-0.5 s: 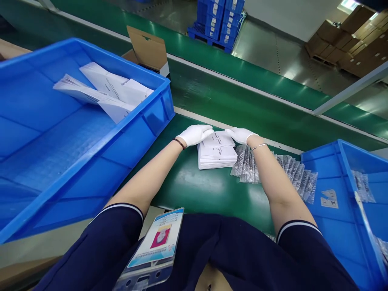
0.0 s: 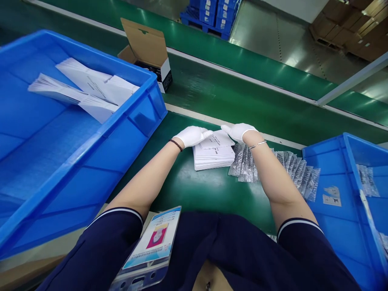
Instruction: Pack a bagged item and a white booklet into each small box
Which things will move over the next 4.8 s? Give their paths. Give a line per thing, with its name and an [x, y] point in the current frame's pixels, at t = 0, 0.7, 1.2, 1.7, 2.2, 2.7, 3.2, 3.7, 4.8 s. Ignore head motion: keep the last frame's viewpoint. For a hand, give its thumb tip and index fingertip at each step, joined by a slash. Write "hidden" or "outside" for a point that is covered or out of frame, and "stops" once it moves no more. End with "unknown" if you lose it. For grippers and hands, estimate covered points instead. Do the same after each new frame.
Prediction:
white booklet: [217, 140] [218, 138] [196, 112] [184, 112] [179, 122] [176, 115] [178, 114] [182, 115] [265, 87]
item in bubble-wrap bag: hidden hidden [238, 160] [252, 152] [255, 135] [239, 94] [214, 92] [225, 97] hidden
left hand: [212, 133]/[209, 135] [208, 133]/[209, 133] [192, 123]/[188, 112] [179, 122]/[175, 111] [175, 128]/[174, 117] [173, 122]/[171, 113] [172, 121]/[170, 115] [176, 122]/[175, 117] [187, 118]/[186, 112]
right hand: [220, 125]/[232, 136] [222, 136]/[226, 120] [235, 130]/[237, 131] [254, 148]/[261, 153] [260, 128]/[264, 132] [244, 86]/[245, 87] [218, 86]/[217, 88] [227, 94]/[228, 96] [257, 102]/[255, 92]

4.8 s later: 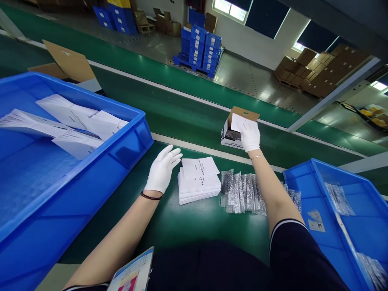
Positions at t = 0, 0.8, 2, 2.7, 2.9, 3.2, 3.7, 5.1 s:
white booklet: [242, 124] [268, 156] [268, 156] [268, 156] [268, 156] [268, 156] [268, 156] hidden
white booklet: [199, 167] [199, 167] [196, 168] [196, 163] [188, 153] [173, 144] [170, 145] [152, 142]
item in bubble-wrap bag: hidden hidden hidden hidden hidden [228, 186] [236, 181] [216, 130]
left hand: [172, 153]/[172, 145] [182, 159]/[180, 154] [173, 159]/[177, 157] [174, 158]/[177, 155] [179, 165]/[179, 152] [169, 159]/[168, 150] [167, 159]/[166, 152] [151, 155]/[148, 149]

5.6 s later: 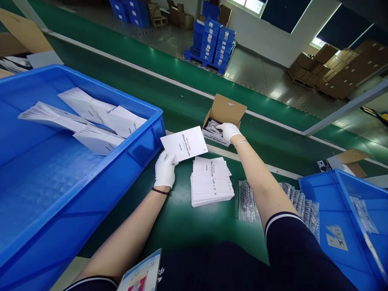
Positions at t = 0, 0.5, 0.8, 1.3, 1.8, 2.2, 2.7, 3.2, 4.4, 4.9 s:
white booklet: [184, 144] [208, 139] [235, 132] [281, 149] stops
white booklet: [212, 168] [212, 168] [212, 168] [212, 168] [211, 161] [197, 145] [189, 146] [191, 149] hidden hidden
item in bubble-wrap bag: [213, 128] [235, 136] hidden hidden hidden hidden hidden hidden hidden hidden
item in bubble-wrap bag: hidden hidden hidden hidden hidden [247, 198] [247, 198] [246, 195] [273, 192] [271, 191]
left hand: [176, 154]/[173, 146] [186, 155]/[185, 146] [184, 154]/[183, 147] [198, 166]/[203, 162] [192, 161]/[185, 147] [188, 163]/[188, 149] [183, 157]/[182, 152] [181, 158]/[181, 153] unknown
right hand: [218, 133]/[217, 128] [214, 145]/[206, 140] [230, 138]/[233, 130] [222, 183]/[215, 165] [227, 167]/[217, 165] [249, 179]/[252, 182] [255, 197]/[259, 204] [244, 200]/[249, 201] [268, 188]/[261, 183] unknown

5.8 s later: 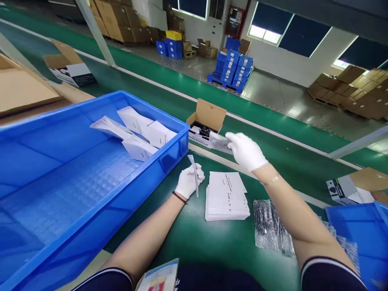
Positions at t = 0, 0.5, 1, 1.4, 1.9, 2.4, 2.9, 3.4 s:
white booklet: [194, 172] [180, 156] [200, 149] [205, 148] [234, 150] [250, 163] stops
white booklet: [227, 183] [227, 183] [227, 183] [227, 183] [227, 183] [227, 183] [227, 183] [224, 171]
item in bubble-wrap bag: [219, 143] [207, 131] [214, 134] [223, 136] hidden hidden hidden hidden
left hand: [195, 167]/[198, 166] [196, 165]/[199, 158] [200, 162]/[201, 155] [199, 160]/[202, 155] [202, 162]/[204, 157] [204, 165]/[207, 160] [213, 175]/[215, 171] [210, 170]/[207, 159]
right hand: [232, 143]/[226, 138] [212, 130]/[212, 129] [220, 133]/[219, 134] [221, 153]/[214, 147] [234, 155]/[237, 149] [238, 179]/[243, 177] [232, 189]/[235, 174] [236, 181]/[228, 171]

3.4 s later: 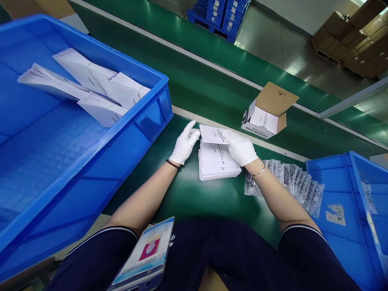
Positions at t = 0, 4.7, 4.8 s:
white booklet: [216, 135] [186, 125] [184, 124]
left hand: [200, 133]/[196, 122] [176, 117]/[177, 115] [175, 117]/[176, 115]
right hand: [228, 144]/[220, 135] [181, 79]/[181, 79] [185, 84]/[185, 81]

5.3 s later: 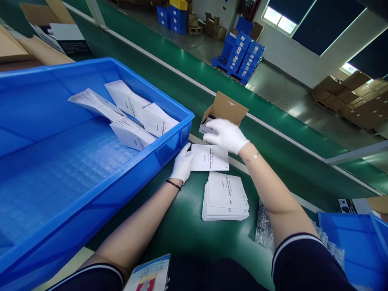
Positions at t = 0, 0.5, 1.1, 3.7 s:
white booklet: [210, 158] [228, 125] [240, 141] [240, 141]
white booklet: [226, 186] [226, 186] [226, 186] [213, 160]
left hand: [195, 153]/[190, 143] [196, 151]/[199, 147] [202, 156]/[205, 151] [203, 160]/[205, 151]
right hand: [207, 132]/[207, 125] [224, 134]/[224, 125] [229, 203]/[224, 177] [282, 212]/[276, 200]

